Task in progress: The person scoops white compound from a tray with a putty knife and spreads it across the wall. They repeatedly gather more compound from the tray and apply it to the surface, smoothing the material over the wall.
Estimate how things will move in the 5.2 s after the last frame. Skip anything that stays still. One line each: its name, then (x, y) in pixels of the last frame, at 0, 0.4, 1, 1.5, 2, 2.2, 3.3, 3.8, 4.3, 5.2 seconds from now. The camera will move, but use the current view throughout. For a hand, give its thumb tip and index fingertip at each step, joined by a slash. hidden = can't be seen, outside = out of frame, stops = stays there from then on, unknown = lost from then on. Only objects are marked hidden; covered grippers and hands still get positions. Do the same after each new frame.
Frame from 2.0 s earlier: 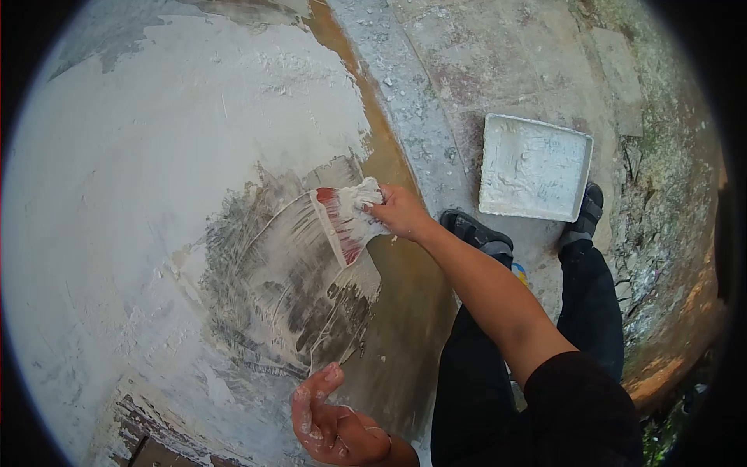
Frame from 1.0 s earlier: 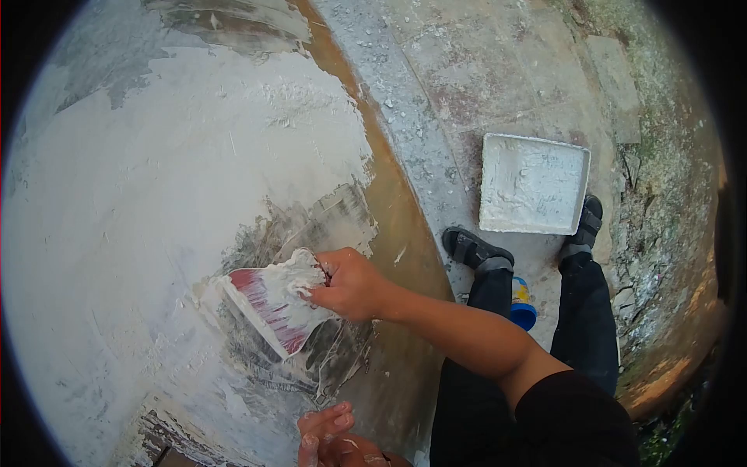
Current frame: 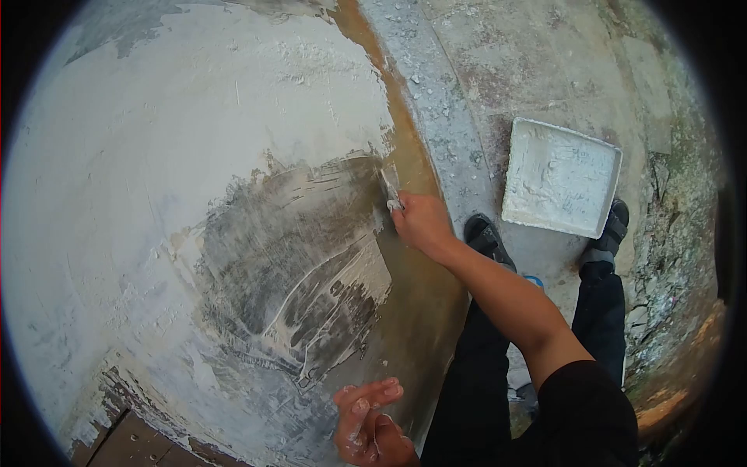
wide red putty knife: (391, 189) (265, 361) (405, 257) (396, 234) (273, 377) (305, 321) (337, 321) (613, 270) (605, 246) (581, 190)
left hand: (381, 423)/(344, 398) outside (434, 415)/(413, 386) (423, 445)/(392, 428) outside outside (458, 451)/(430, 431) (599, 450)/(593, 432) (550, 438)/(538, 416) (573, 346)/(561, 329)
right hand: (395, 212)/(400, 209) (286, 391)/(288, 379) (417, 250)/(411, 244) (396, 258)/(401, 254) (306, 383)/(303, 368) (336, 308)/(327, 297) (368, 333)/(378, 321) (626, 287)/(620, 275) (622, 258)/(626, 251) (590, 186)/(588, 181)

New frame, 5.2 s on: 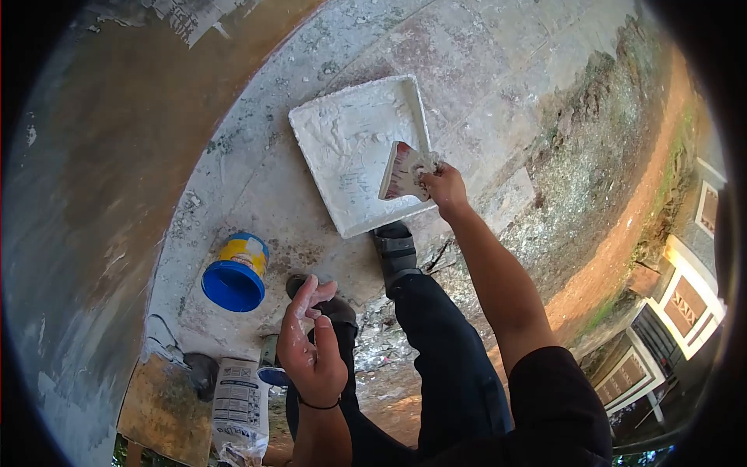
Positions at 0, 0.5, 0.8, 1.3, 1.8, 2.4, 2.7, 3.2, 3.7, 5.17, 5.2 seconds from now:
wide red putty knife: (406, 173) (404, 149) (401, 147) (403, 139) (416, 170) hidden hidden hidden hidden hidden hidden
white-coated rectangular compound tray: (363, 154) (363, 154) (363, 155) (370, 162) (390, 228) outside hidden hidden outside outside outside
left hand: (321, 323)/(311, 282) (327, 215)/(319, 196) (329, 202)/(316, 197) (340, 195)/(333, 186) (333, 306)/(330, 269) unknown
right hand: (421, 177)/(419, 173) (415, 152)/(413, 149) (410, 150)/(410, 145) (411, 140)/(413, 135) (456, 193)/(441, 170) unknown

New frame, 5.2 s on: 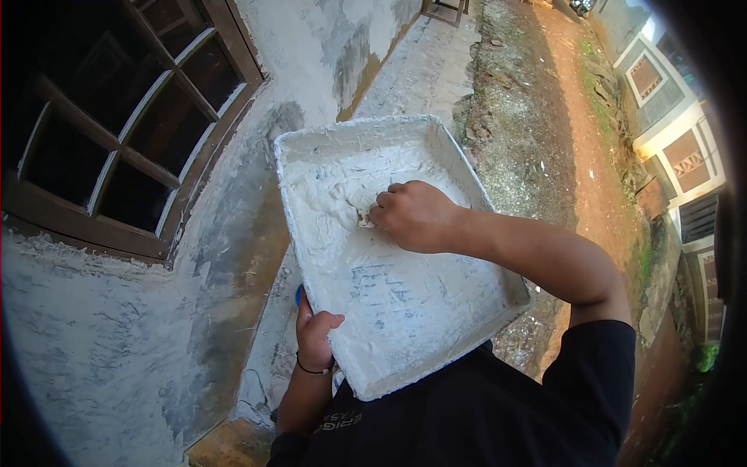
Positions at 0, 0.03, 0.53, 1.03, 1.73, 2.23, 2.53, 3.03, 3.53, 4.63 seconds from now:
wide red putty knife: (365, 212) (365, 214) (386, 111) (413, 38) (432, 2) outside outside outside outside outside
white-coated rectangular compound tray: (394, 255) (396, 254) (407, 177) (438, 78) (436, 14) outside outside outside outside outside
left hand: (333, 319)/(329, 268) (334, 317)/(331, 266) (357, 238)/(350, 200) (409, 99)/(395, 84) (416, 14)/(413, 14) outside outside outside outside outside
right hand: (390, 224)/(389, 218) (391, 226)/(390, 219) (419, 117)/(405, 113) (432, 41)/(425, 39) outside outside outside outside outside outside

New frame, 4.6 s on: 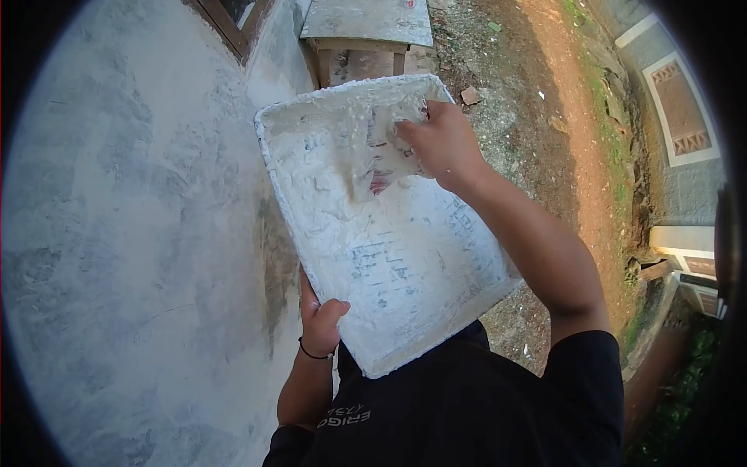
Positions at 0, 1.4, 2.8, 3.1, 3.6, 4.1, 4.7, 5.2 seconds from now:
wide red putty knife: (383, 149) (383, 87) (350, 258) (352, 387) (341, 437) (326, 455) (360, 450) (370, 433)
white-coated rectangular compound tray: (383, 222) (399, 165) (402, 294) (398, 365) (383, 426) (383, 426) (381, 424) (389, 416)
left hand: (342, 310)/(327, 250) (416, 237)/(359, 194) (400, 390)/(362, 351) (390, 440)/(359, 407) outside/(351, 464) outside/(353, 461) outside/(360, 455) (383, 461)/(366, 444)
right hand: (402, 133)/(407, 136) (397, 77)/(395, 75) (356, 257)/(355, 242) (364, 379)/(350, 370) (352, 438)/(339, 429) (343, 454)/(338, 448) (358, 447)/(358, 442) (372, 428)/(366, 423)

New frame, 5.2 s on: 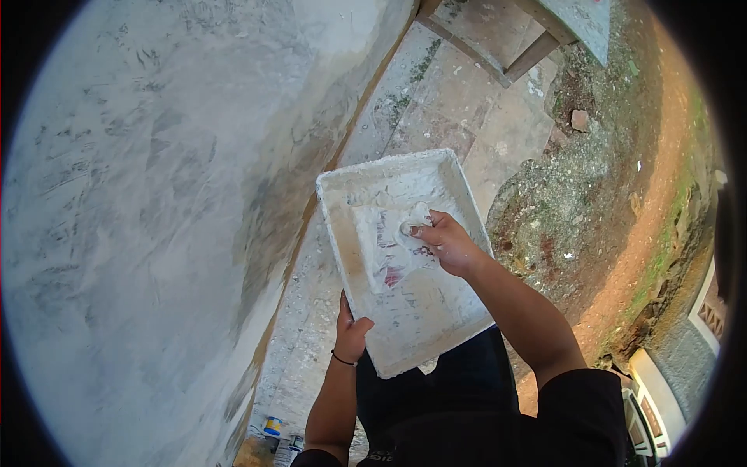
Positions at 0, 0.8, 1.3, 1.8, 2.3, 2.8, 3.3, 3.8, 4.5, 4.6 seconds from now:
wide red putty knife: (394, 243) (353, 207) (380, 206) (330, 81) (320, 128) (317, 157) (308, 64) (269, 160) (277, 100) (269, 92)
white-coated rectangular compound tray: (406, 260) (389, 287) (397, 287) (421, 268) stops
left hand: (370, 322)/(358, 282) (345, 312)/(345, 285) (351, 300)/(337, 279) (556, 428)/(527, 345) (654, 432)/(649, 341) (593, 382)/(546, 312) (659, 416)/(657, 333) (593, 390)/(561, 329) (620, 445)/(602, 366) (634, 458)/(624, 377)
right hand: (407, 233)/(397, 223) (373, 200)/(364, 199) (405, 203)/(394, 200) (305, 127)/(333, 109) (369, 179)/(355, 151) (345, 162)/(333, 154) (284, 124)/(312, 112) (301, 158)/(287, 154) (260, 124)/(280, 124) (254, 122)/(280, 122)

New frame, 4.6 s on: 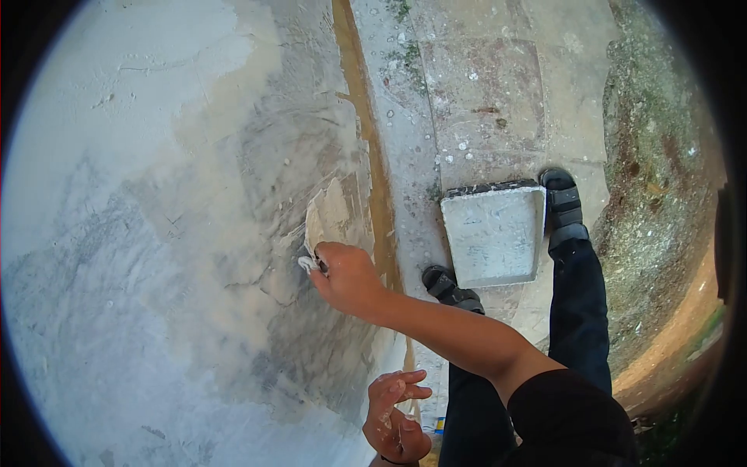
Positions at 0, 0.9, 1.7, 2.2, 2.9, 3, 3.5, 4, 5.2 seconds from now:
wide red putty knife: (312, 252) (385, 198) (330, 236) (335, 215) (383, 203) (361, 199) (284, 262) (301, 264) (318, 209)
left hand: (406, 417)/(389, 378) (382, 347)/(374, 312) (391, 364)/(382, 323) (389, 342)/(382, 306) (390, 351)/(386, 315) (388, 356)/(383, 320) (345, 426)/(333, 385) (328, 408)/(314, 365) (366, 370)/(357, 333)
right hand: (315, 271)/(324, 261) (392, 195)/(389, 193) (353, 231)/(348, 227) (346, 209)/(344, 205) (392, 207)/(396, 205) (372, 213)/(378, 211) (285, 280)/(297, 277) (329, 259)/(327, 253) (320, 228)/(327, 226)

